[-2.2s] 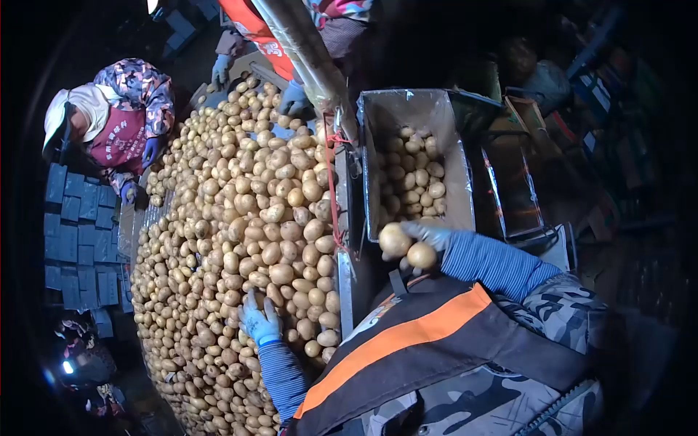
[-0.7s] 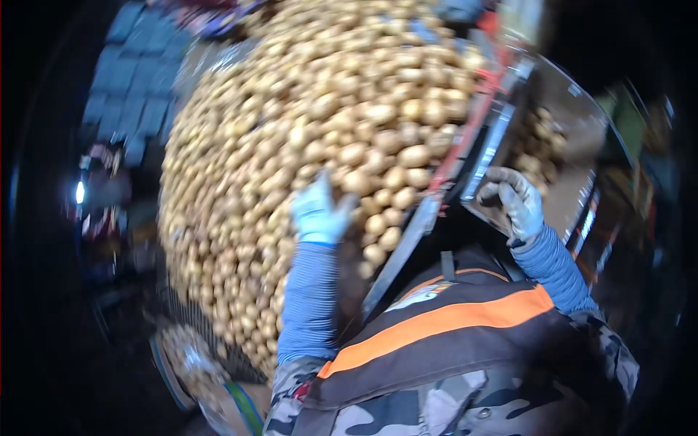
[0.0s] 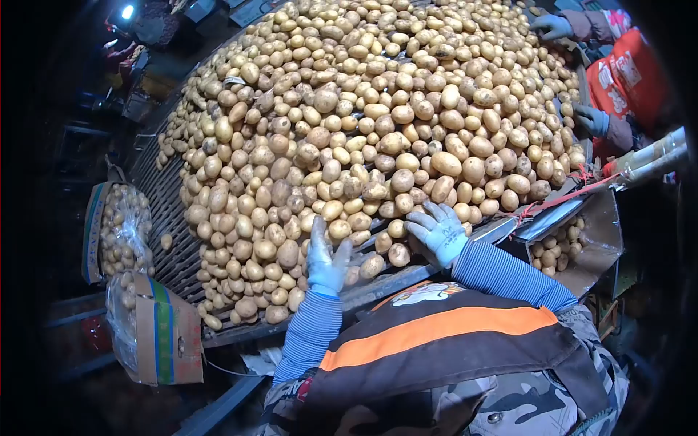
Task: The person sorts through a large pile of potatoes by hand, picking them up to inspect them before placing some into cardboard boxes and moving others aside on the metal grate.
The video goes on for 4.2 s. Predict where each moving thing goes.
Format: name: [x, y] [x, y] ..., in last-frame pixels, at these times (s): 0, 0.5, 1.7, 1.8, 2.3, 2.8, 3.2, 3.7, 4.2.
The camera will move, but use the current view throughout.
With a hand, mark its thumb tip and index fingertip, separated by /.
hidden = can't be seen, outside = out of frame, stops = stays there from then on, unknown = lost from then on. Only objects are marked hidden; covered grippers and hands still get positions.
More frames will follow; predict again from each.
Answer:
small yellow potato: hidden hidden hidden hidden [383, 53] [545, 218] [571, 316] [545, 389] hidden
left hand: [350, 242]/[318, 218] [402, 170]/[379, 130] [418, 178]/[412, 141] [422, 179]/[417, 144] [429, 178]/[426, 148] [432, 184]/[433, 153] [425, 179]/[424, 150] [522, 210]/[530, 190] [486, 220]/[497, 191]
right hand: [422, 242]/[409, 226] [397, 164]/[384, 137] [406, 32]/[393, 17] [381, 37]/[356, 23] [379, 58]/[377, 41] [549, 217]/[538, 200] [581, 312]/[574, 297] [553, 388]/[552, 380] [578, 362]/[584, 355]

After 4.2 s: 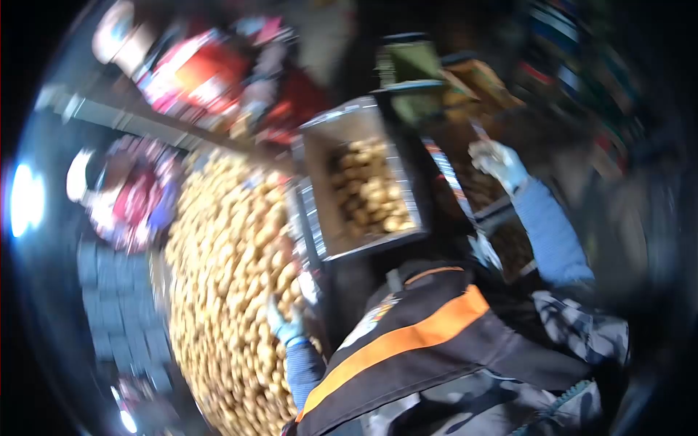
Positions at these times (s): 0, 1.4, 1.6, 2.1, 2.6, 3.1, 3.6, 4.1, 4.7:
handful of small potatoes: hidden hidden hidden hidden hidden hidden [252, 347] [275, 348] [273, 345]
left hand: [293, 304]/[270, 295] [242, 359]/[231, 355] [253, 366]/[245, 362] [295, 377]/[280, 370] [277, 400]/[265, 395] [251, 348]/[248, 339] [252, 357]/[236, 350] [235, 355]/[228, 352] [234, 355]/[233, 359]
right hand: [480, 160]/[473, 148] [246, 349]/[234, 353] [222, 319]/[215, 318] [253, 353]/[244, 355] [234, 304]/[214, 304] [255, 356]/[248, 354] [244, 339]/[257, 337] [256, 347]/[263, 347] [255, 340]/[265, 349]

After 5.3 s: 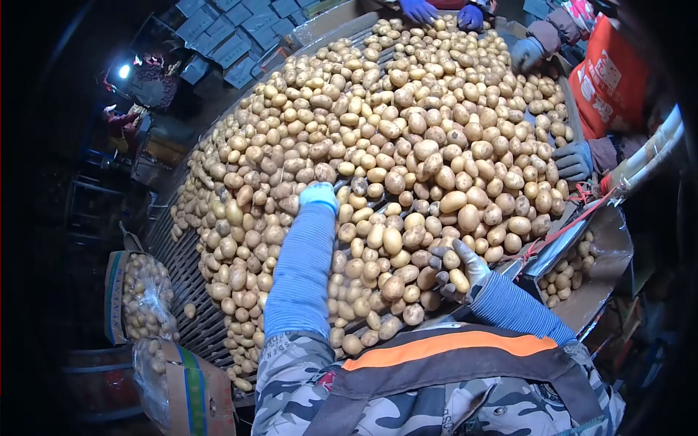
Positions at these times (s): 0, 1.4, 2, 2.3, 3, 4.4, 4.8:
handful of small potatoes: [456, 272] [443, 251] [443, 256] [442, 254] [450, 242] [443, 264] [469, 279]
left hand: [331, 198]/[326, 191] [335, 144]/[332, 134] [352, 168]/[346, 155] [362, 182]/[358, 158] [427, 239]/[421, 219] [404, 274]/[397, 265] [408, 277]/[399, 254]
right hand: [458, 238]/[433, 251] [445, 228]/[422, 224] [448, 229]/[420, 229] [446, 226]/[419, 228] [465, 213]/[433, 213] [464, 225]/[423, 232] [491, 250]/[458, 247]

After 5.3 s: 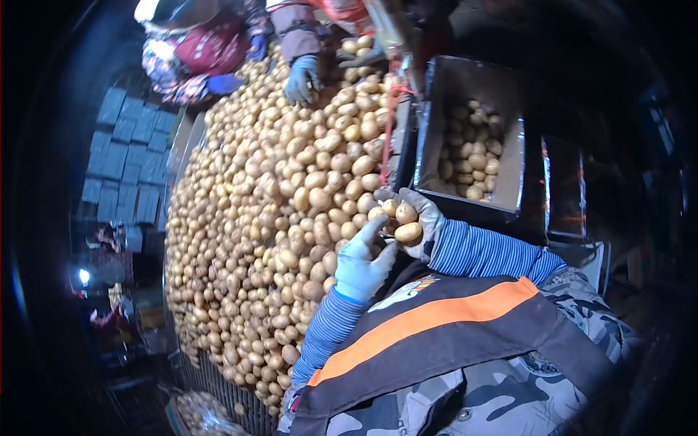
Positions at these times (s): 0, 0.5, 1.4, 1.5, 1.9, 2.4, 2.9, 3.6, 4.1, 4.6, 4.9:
handful of small potatoes: [400, 220] [466, 217] [572, 150] [577, 81] hidden hidden hidden hidden hidden hidden hidden
left hand: [392, 247]/[384, 218] [455, 238]/[461, 206] [486, 221]/[487, 219] [487, 228]/[489, 222] [472, 220]/[474, 208] [509, 222]/[512, 196] [369, 273]/[351, 252] [337, 324]/[306, 314] [301, 272]/[271, 270] [233, 223]/[222, 220] [270, 266]/[240, 258]
right hand: [402, 187]/[378, 195] [476, 191]/[457, 189] [590, 140]/[578, 135] [588, 83]/[568, 83] [528, 185]/[510, 185] [558, 175]/[555, 180] [491, 152]/[481, 144] [338, 300]/[327, 305] [303, 267]/[290, 271] [267, 175]/[241, 172] [330, 210]/[306, 202]

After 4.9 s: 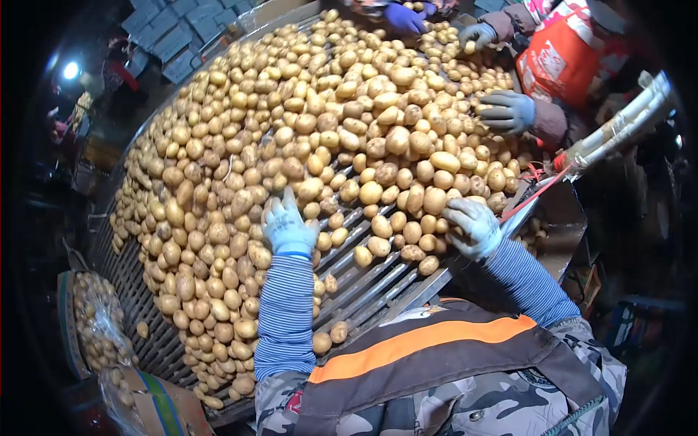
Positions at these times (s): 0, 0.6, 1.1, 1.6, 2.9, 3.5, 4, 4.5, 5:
large blemished brown potato: hidden hidden hidden hidden [384, 265] [384, 266] [369, 289] [377, 274] [388, 269]
large oval yellow potato: hidden hidden hidden hidden hidden hidden [261, 244] [357, 242] [376, 232]
large oval yellow potato: hidden hidden hidden hidden [173, 215] [173, 215] [173, 215] [184, 210] [343, 250]
large tan potato: hidden hidden hidden hidden [168, 306] [168, 306] [168, 306] [168, 306] [188, 296]
left hand: [317, 220]/[284, 185] [321, 145]/[276, 142] [367, 50]/[330, 48] [291, 145]/[275, 134] [215, 319]/[201, 322] [326, 226]/[299, 196] [278, 267]/[255, 238] [206, 211]/[187, 193] [182, 291]/[162, 279]
right hand: [453, 230]/[447, 208] [455, 240]/[451, 223] [456, 238]/[453, 222] [456, 238]/[454, 221] [396, 251]/[376, 248] [395, 233]/[380, 243] [354, 259]/[337, 253] [374, 219]/[335, 235] [395, 211]/[353, 222]

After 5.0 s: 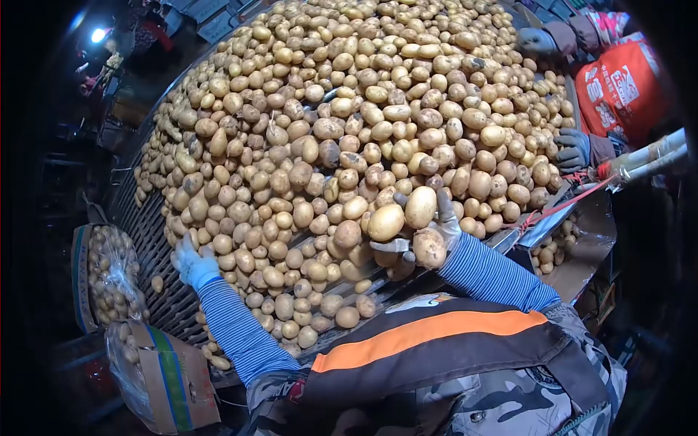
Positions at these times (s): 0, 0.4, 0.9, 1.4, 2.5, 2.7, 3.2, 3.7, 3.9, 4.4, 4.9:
large blemished brown potato: [429, 247] [431, 252] [435, 239] [449, 261] [572, 262] [576, 255] [557, 261] [509, 240] [514, 249] [532, 248] [553, 250]
large oval yellow potato: [421, 207] [431, 207] [452, 203] [471, 218] hidden hidden hidden hidden hidden hidden hidden
large oval yellow potato: [386, 221] [396, 218] [420, 210] [441, 226] hidden hidden hidden hidden hidden hidden hidden
large tan potato: [210, 254] [234, 245] [409, 243] [418, 254] hidden hidden hidden hidden hidden hidden hidden
left hand: [204, 248]/[184, 235] [243, 241]/[226, 224] [416, 265]/[391, 225] [438, 278]/[397, 222] [566, 278]/[566, 247] [568, 260]/[560, 238] [546, 277]/[554, 238] [512, 251]/[510, 235] [520, 254]/[518, 240] [512, 225]/[528, 245] [548, 234]/[555, 250]
right hand: [444, 188]/[398, 193] [458, 185]/[406, 193] [476, 192]/[433, 182] [501, 208]/[452, 197] [589, 263]/[580, 249] [596, 273]/[587, 243] [570, 271]/[563, 237] [524, 206]/[512, 199] [523, 229]/[513, 217] [560, 239]/[540, 224] [571, 247]/[561, 234]

